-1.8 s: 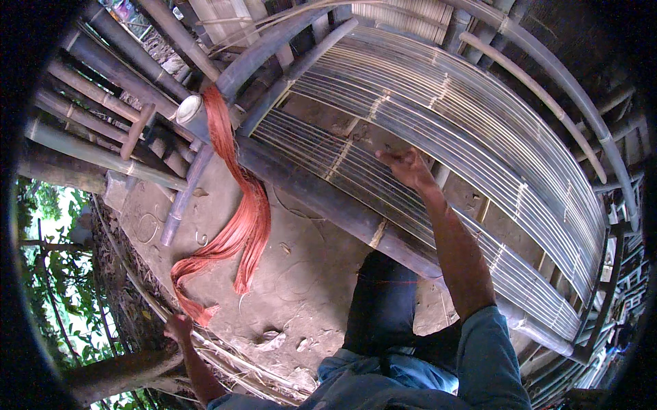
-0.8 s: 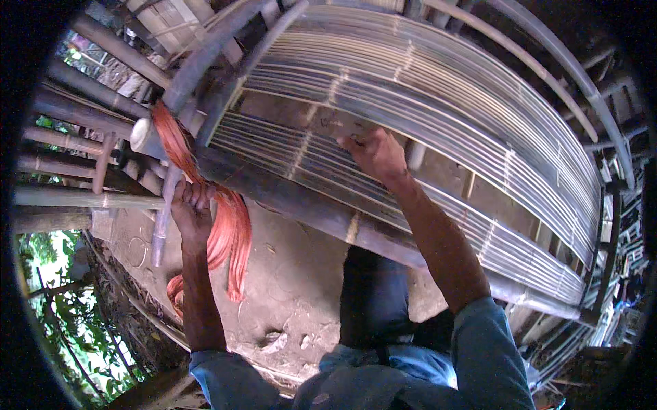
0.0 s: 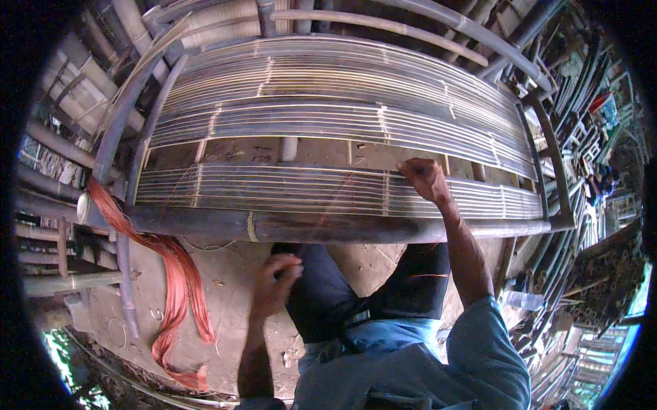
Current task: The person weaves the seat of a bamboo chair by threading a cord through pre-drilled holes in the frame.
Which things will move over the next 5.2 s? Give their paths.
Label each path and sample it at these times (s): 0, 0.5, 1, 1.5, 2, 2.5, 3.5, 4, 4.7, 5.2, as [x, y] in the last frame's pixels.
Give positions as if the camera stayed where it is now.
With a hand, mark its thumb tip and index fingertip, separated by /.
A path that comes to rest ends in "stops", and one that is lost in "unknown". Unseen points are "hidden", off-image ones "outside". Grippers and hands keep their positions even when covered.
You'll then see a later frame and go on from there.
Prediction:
thin orange cord: [334, 203] [306, 198] [330, 184] [312, 163] [307, 184] [329, 187] [315, 249] [311, 257] [320, 190] [320, 190]
left hand: [296, 269]/[299, 263] [211, 154]/[218, 144] [330, 155]/[329, 150] [300, 173]/[300, 149] [130, 340]/[125, 338] [307, 215]/[294, 212] [288, 289]/[293, 306] [286, 303]/[288, 321] [254, 269]/[256, 273] [409, 267]/[398, 244]
right hand: [401, 166]/[403, 167] [362, 165]/[355, 154] [367, 158]/[360, 157] [383, 149]/[378, 148] [358, 157]/[358, 156] [370, 171]/[384, 176] [332, 229]/[335, 201] [337, 241]/[340, 219] [478, 166]/[477, 169] [458, 174]/[460, 179]

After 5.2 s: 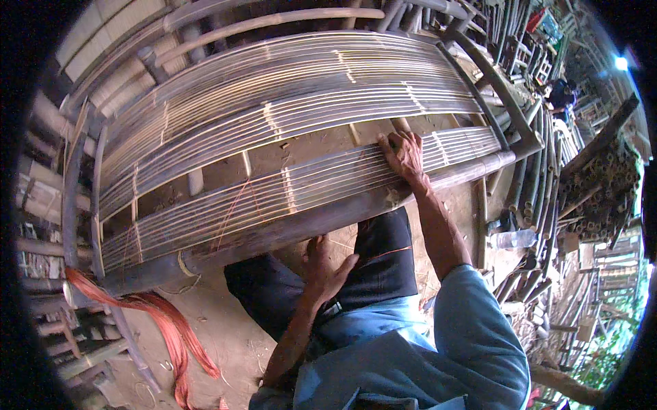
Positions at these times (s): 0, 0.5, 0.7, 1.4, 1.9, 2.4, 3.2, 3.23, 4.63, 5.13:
thin orange cord: [386, 253] [368, 258] [305, 249] [335, 150] [342, 153] [377, 169] [421, 199] [425, 201] [368, 178] [373, 183]
left hand: [352, 253]/[333, 233] [345, 240]/[346, 249] [247, 208]/[248, 220] [332, 147]/[326, 151] [293, 150]/[280, 165] [308, 148]/[300, 158] [390, 318]/[382, 287] [393, 321]/[384, 288] [254, 255]/[245, 240] [294, 156]/[277, 138]
right hand: [380, 138]/[388, 142] [356, 166]/[354, 144] [365, 184]/[354, 166] [350, 147]/[353, 152] [387, 142]/[382, 140] [435, 186]/[425, 184] [480, 252]/[464, 239] [492, 260]/[476, 248] [370, 243]/[374, 224] [374, 239]/[380, 228]

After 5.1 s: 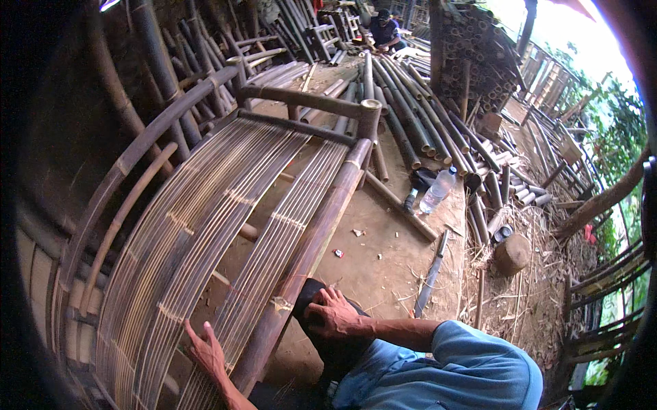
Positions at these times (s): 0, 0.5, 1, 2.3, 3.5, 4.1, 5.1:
thin orange cord: [277, 285] [264, 296] [263, 297] [264, 297] [255, 287] [252, 295] [240, 310]
left hand: [206, 324]/[187, 318] [209, 325]/[214, 340] [208, 325]/[213, 341] [210, 324]/[213, 340] [223, 303]/[222, 310] [242, 340]/[253, 345] [252, 401]/[247, 409]
right hand: [315, 323]/[312, 312] [316, 322]/[314, 310] [318, 321]/[316, 308] [317, 322]/[315, 309] [258, 299]/[257, 277] [263, 328]/[257, 310] [261, 251]/[260, 234]

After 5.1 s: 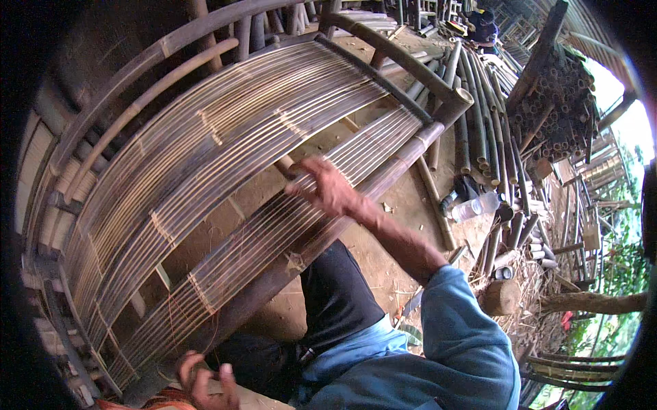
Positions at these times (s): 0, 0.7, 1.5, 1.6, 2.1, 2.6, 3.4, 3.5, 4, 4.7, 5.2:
thin orange cord: hidden [369, 147] [317, 152] [332, 147] [344, 141] [371, 144] [389, 155] [386, 150] [378, 154] [367, 136] [368, 139]
left hand: [226, 366]/[217, 372] [286, 229]/[275, 223] [260, 183]/[254, 187] [282, 174]/[276, 177] [333, 140]/[329, 142] [315, 158]/[309, 162] [323, 160]/[315, 172] [322, 160]/[313, 171] [326, 154]/[321, 153] [345, 142]/[342, 151] [345, 144]/[341, 151]
right hand: [292, 194]/[296, 174] [373, 153]/[382, 143] [368, 122]/[372, 127] [358, 124]/[360, 126] [349, 133]/[353, 135] [426, 133]/[421, 131] [590, 245]/[596, 195] [599, 258]/[612, 207] [457, 229]/[457, 222] [383, 128]/[378, 137] [383, 130]/[398, 149]

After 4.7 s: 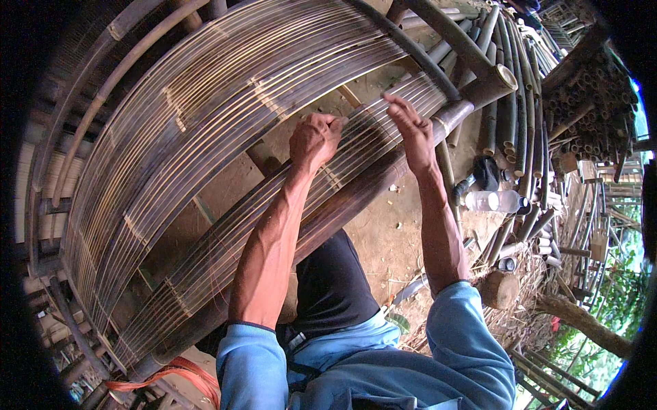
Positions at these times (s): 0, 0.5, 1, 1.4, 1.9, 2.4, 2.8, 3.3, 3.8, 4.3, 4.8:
thin orange cord: [370, 111] [370, 115] [398, 144] [422, 176] hidden hidden hidden [367, 124] [373, 118] [342, 138] [308, 120]
long bamboo slat: [243, 150] [243, 150] [243, 150] [243, 150] [244, 144] [245, 154] [251, 162] [269, 169] [268, 167] stops
left hand: [340, 118]/[337, 127] [340, 119]/[335, 125] [354, 135]/[362, 119] [393, 172]/[392, 172] [193, 201]/[184, 189] [169, 233]/[171, 215] [178, 232]/[175, 244] [182, 242]/[178, 248] [183, 245]/[178, 242] [357, 195]/[345, 141] [258, 146]/[255, 148]
right hand: [390, 105]/[383, 115] [391, 108]/[408, 137] [472, 174]/[460, 175] [476, 182]/[468, 192] [380, 119]/[391, 98] [342, 88]/[351, 68] [349, 84]/[360, 71] [361, 78]/[376, 84] [386, 138]/[393, 123] [345, 152]/[342, 145] [372, 90]/[369, 83]

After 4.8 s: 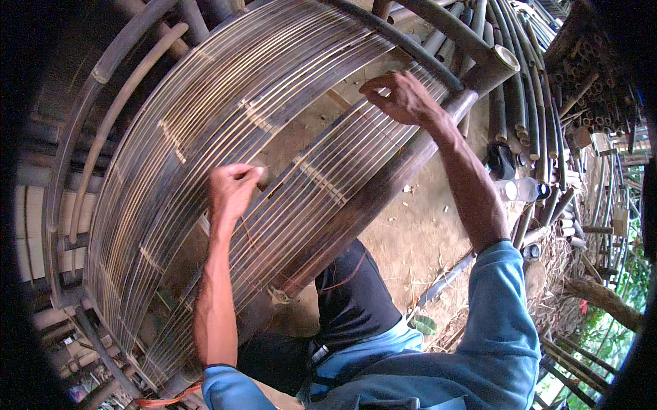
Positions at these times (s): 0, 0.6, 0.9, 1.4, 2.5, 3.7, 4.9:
thin orange cord: [223, 290] [223, 290] [223, 290] [223, 290] [223, 290] [223, 290] [228, 380]
thin orange cord: [308, 133] [332, 232] [322, 125] [403, 112] [388, 135] [363, 120] hidden
left hand: [260, 169]/[257, 171] [335, 117]/[332, 118] [290, 156]/[287, 155] [293, 175]/[283, 170] [210, 351]/[199, 319] [317, 139]/[310, 157] [251, 393]/[259, 390]
right hand: [367, 94]/[364, 87] [352, 107]/[356, 102] [355, 98]/[356, 94] [559, 160]/[543, 146] [433, 175]/[436, 149] [387, 129]/[398, 157] [251, 313]/[216, 278]

